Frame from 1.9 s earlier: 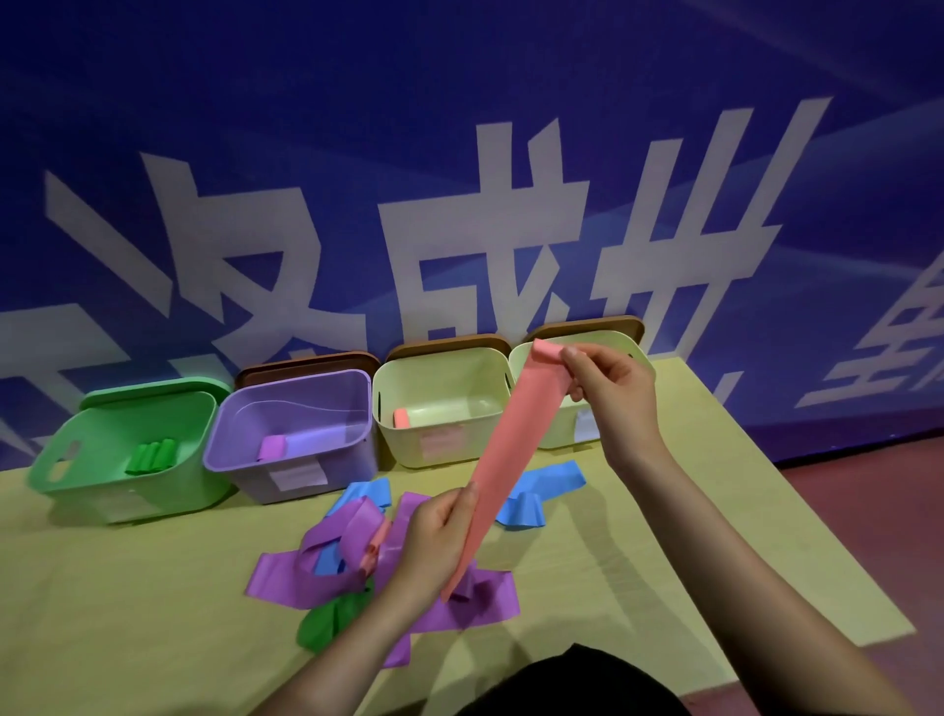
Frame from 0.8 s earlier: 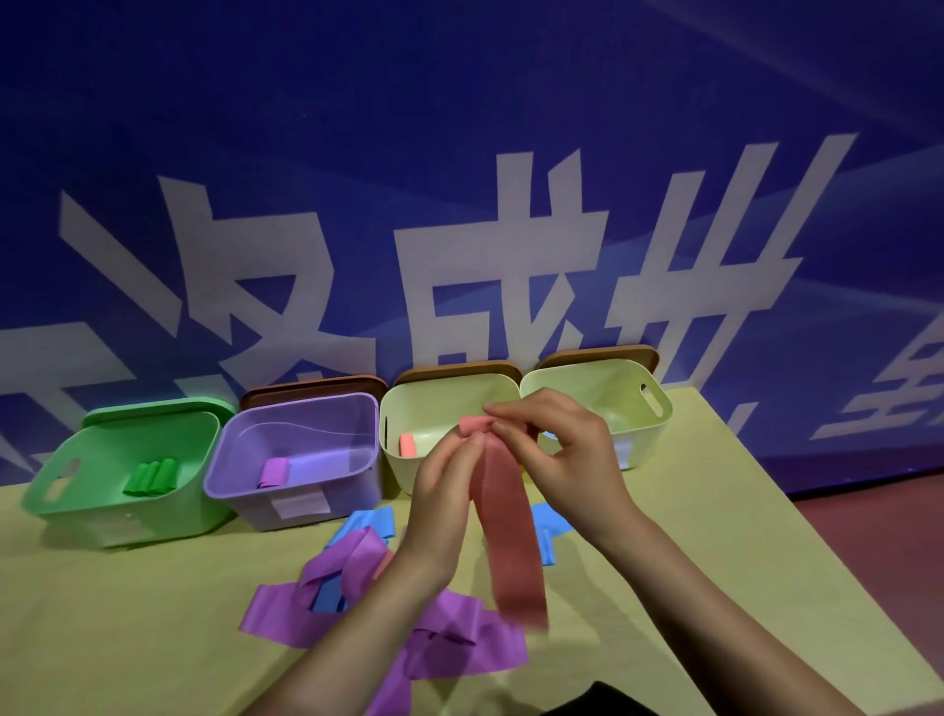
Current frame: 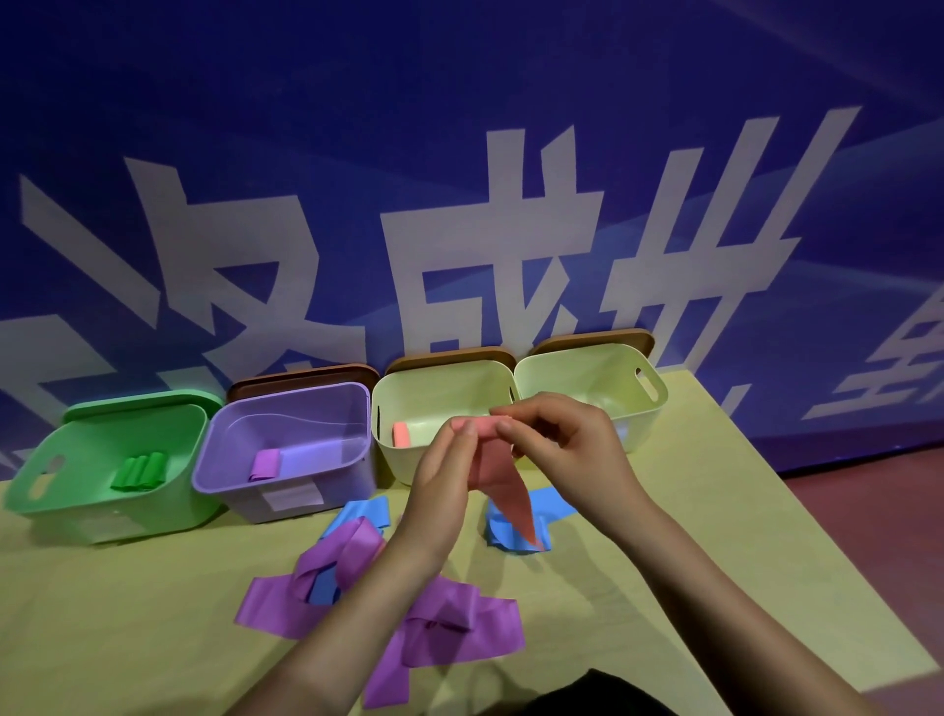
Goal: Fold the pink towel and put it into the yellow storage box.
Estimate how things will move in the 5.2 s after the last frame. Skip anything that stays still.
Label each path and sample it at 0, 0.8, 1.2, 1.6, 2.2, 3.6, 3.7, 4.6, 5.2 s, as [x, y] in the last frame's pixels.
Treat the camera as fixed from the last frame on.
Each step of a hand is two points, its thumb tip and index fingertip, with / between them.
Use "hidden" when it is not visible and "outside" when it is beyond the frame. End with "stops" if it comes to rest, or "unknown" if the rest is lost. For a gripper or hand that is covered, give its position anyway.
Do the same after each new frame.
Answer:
pink band towel: [497, 469] [479, 456] [489, 486] [493, 459] [480, 479] [484, 475] [486, 464] [497, 483] [485, 488]
left hand: [468, 423]/[503, 427] [468, 414]/[501, 418] [472, 419]/[502, 421] [489, 413]/[498, 436] [483, 418]/[504, 427] [469, 420]/[493, 430] [473, 417]/[497, 436] [500, 432]/[518, 434] [486, 421]/[503, 443]
right hand: [498, 421]/[490, 417] [497, 422]/[484, 410] [504, 424]/[494, 393] [511, 415]/[506, 419] [505, 429]/[492, 414] [500, 431]/[488, 407] [507, 431]/[491, 400] [508, 433]/[507, 447] [505, 439]/[494, 420]

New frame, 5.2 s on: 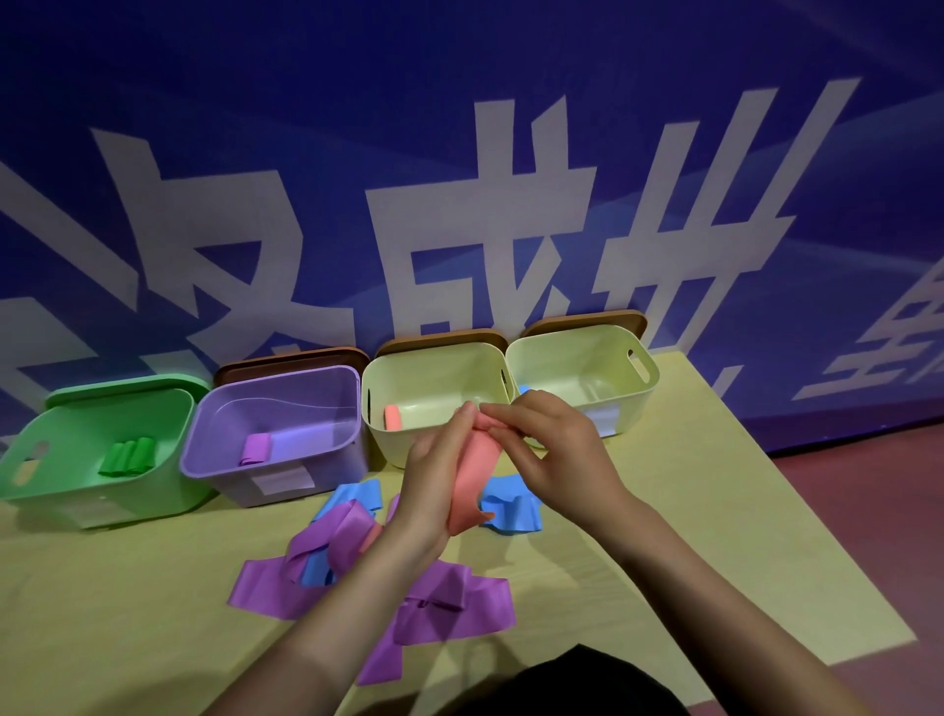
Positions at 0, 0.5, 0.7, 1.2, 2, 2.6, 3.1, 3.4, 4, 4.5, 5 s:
pink band towel: [474, 469] [482, 471] [489, 478] [458, 494] [491, 524] [487, 526] [437, 506] [397, 491] [413, 464] [467, 431] [462, 429]
left hand: [474, 402]/[491, 424] [477, 417]/[497, 428] [481, 430]/[495, 445] [446, 451]/[469, 455] [469, 488]/[496, 496] [473, 522]/[487, 549] [425, 490]/[444, 506] [390, 483]/[392, 512] [397, 448]/[414, 463] [443, 438]/[461, 417] [445, 426]/[452, 432]
right hand: [493, 421]/[483, 402] [499, 422]/[480, 417] [496, 432]/[484, 433] [462, 455]/[450, 444] [501, 492]/[494, 492] [491, 508]/[485, 502] [455, 502]/[440, 484] [408, 487]/[402, 484] [423, 462]/[405, 440] [460, 433]/[465, 440] [461, 433]/[462, 446]

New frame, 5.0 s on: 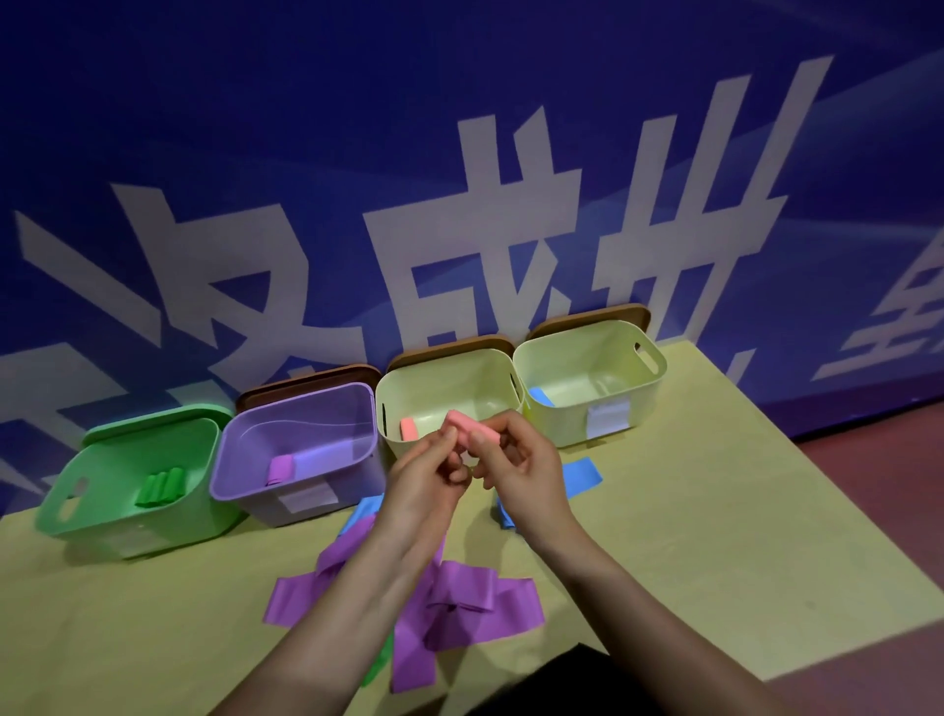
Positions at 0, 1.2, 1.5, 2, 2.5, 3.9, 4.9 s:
pink band towel: [470, 430] [430, 424] [421, 399] [423, 425] stops
left hand: [455, 429]/[462, 434] [421, 426]/[425, 415] [362, 400]/[369, 392] [371, 413]/[376, 398] stops
right hand: [469, 433]/[471, 447] [434, 431]/[430, 431] [427, 400]/[428, 407] [424, 417]/[434, 428] stops

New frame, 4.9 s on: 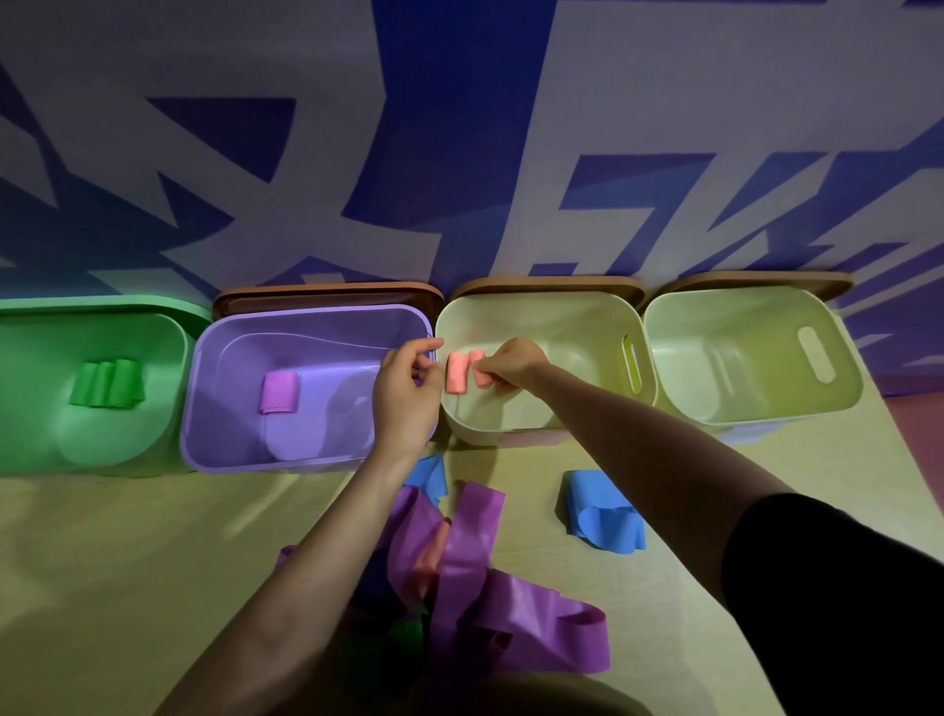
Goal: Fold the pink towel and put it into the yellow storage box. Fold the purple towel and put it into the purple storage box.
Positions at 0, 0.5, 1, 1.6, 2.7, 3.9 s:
purple band towel: [465, 568] [465, 568] [465, 568] [465, 568] [465, 568] [550, 556]
left hand: [430, 364]/[440, 340] [430, 365]/[440, 341] [430, 365]/[441, 341] [432, 352]/[442, 329] [445, 628]/[436, 601] [665, 600]/[626, 660]
right hand: [477, 363]/[492, 380] [486, 365]/[496, 376] [484, 352]/[498, 367] [521, 327]/[521, 343] [542, 578]/[541, 587] [595, 553]/[535, 545]

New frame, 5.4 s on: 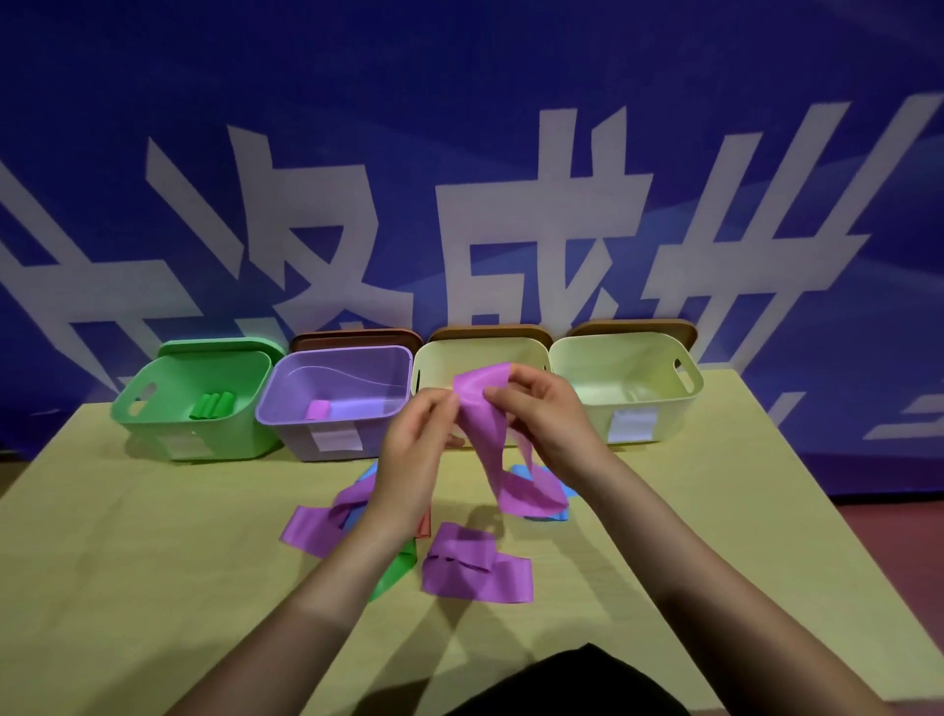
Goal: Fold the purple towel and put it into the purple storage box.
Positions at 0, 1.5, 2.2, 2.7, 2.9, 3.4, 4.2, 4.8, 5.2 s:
purple band towel: [490, 435] [511, 397] [452, 371] [424, 383] [428, 386] [486, 431] [512, 435] [476, 462] [480, 456]
left hand: [450, 398]/[469, 408] [485, 326]/[501, 336] [395, 305]/[424, 299] [335, 319]/[358, 308] [342, 323]/[376, 314] [465, 370]/[486, 376] [503, 400]/[523, 405] [453, 401]/[484, 390] [459, 398]/[489, 398]
right hand: [483, 392]/[478, 392] [505, 356]/[502, 374] [476, 404]/[478, 412] [507, 439]/[514, 451] [512, 447]/[515, 457] [534, 466]/[520, 459] [515, 383]/[504, 372] [487, 396]/[470, 387] [494, 397]/[481, 381]

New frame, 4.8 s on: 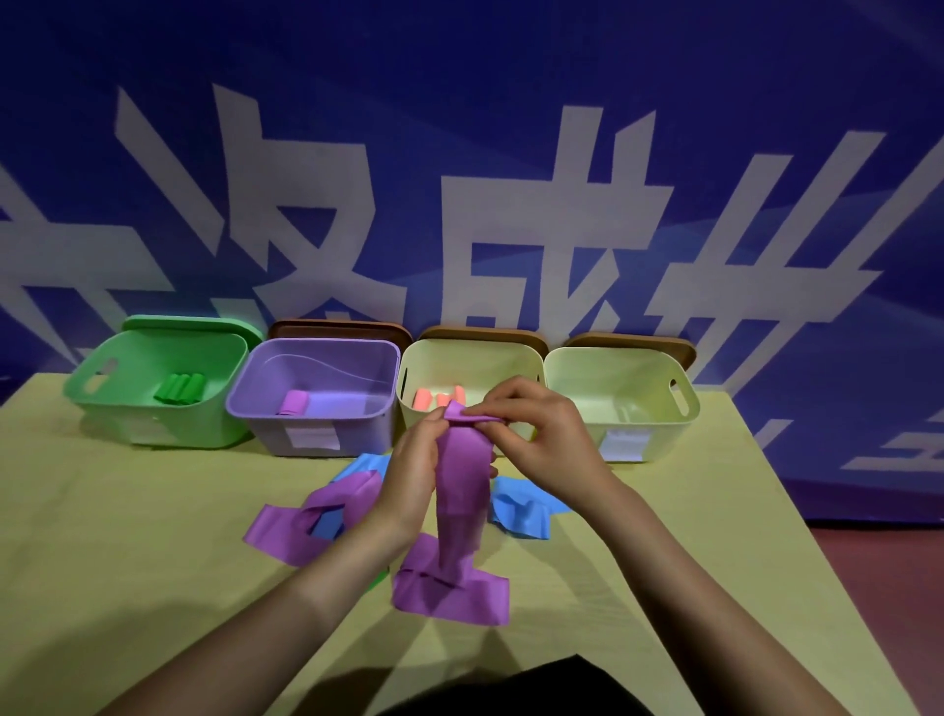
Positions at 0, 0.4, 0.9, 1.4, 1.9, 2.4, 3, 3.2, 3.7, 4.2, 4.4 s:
purple band towel: [463, 484] [468, 479] [465, 493] [470, 486] [476, 504] [480, 464] [497, 449] [497, 458] [489, 461] [493, 518] [480, 488]
left hand: [443, 417]/[478, 408] [451, 415]/[484, 418] [462, 440]/[491, 443] [457, 411]/[491, 439] [456, 433]/[484, 436] [481, 427]/[497, 430] [489, 416]/[503, 420] [490, 411]/[501, 431] [485, 439]/[501, 448] [469, 450]/[487, 451] [475, 439]/[494, 450]
right hand: [482, 416]/[464, 405] [489, 419]/[477, 400] [472, 452]/[485, 460] [491, 418]/[492, 427] [497, 441]/[476, 425] [496, 429]/[495, 436] [508, 423]/[516, 427] [507, 434]/[515, 439] [503, 433]/[506, 428] [497, 448]/[490, 437] [498, 455]/[489, 443]

